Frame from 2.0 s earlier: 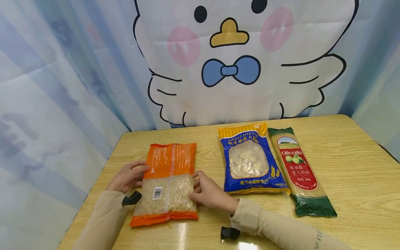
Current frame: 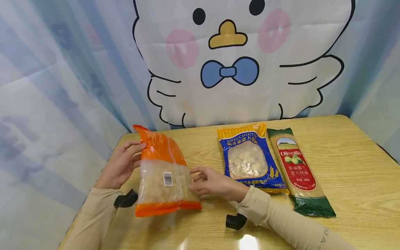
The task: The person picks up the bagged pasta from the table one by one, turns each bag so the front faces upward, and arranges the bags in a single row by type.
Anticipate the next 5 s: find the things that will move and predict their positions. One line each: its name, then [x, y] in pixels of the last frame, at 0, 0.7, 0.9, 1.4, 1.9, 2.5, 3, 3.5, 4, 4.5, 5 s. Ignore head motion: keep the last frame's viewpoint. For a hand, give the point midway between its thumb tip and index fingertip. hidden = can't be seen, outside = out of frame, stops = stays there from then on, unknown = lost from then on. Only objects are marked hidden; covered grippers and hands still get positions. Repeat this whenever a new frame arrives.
orange and clear pasta bag: [164, 174] [163, 158] [165, 157] [176, 155] [178, 159] [178, 165] [181, 160] [181, 160] [173, 156] [170, 158] [172, 159]
left hand: [147, 144] [149, 132] [152, 131] [164, 129] [173, 129] [177, 134] [160, 152] [168, 158] [153, 147] [148, 141] [148, 138]
right hand: [190, 179] [182, 165] [178, 161] [177, 156] [187, 154] [189, 159] [193, 154] [194, 154] [195, 160] [193, 166] [195, 166]

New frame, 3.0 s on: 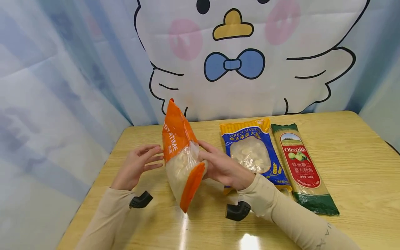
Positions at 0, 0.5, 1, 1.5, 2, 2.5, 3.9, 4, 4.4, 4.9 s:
orange and clear pasta bag: [182, 156] [182, 155] [174, 151] [172, 152] [173, 154] [175, 158] [182, 164] stops
left hand: [162, 146] [170, 153] [155, 142] [150, 136] [149, 132] [153, 133] [167, 143] stops
right hand: [195, 150] [195, 149] [197, 155] [195, 161] [197, 161] [197, 165] [201, 173] stops

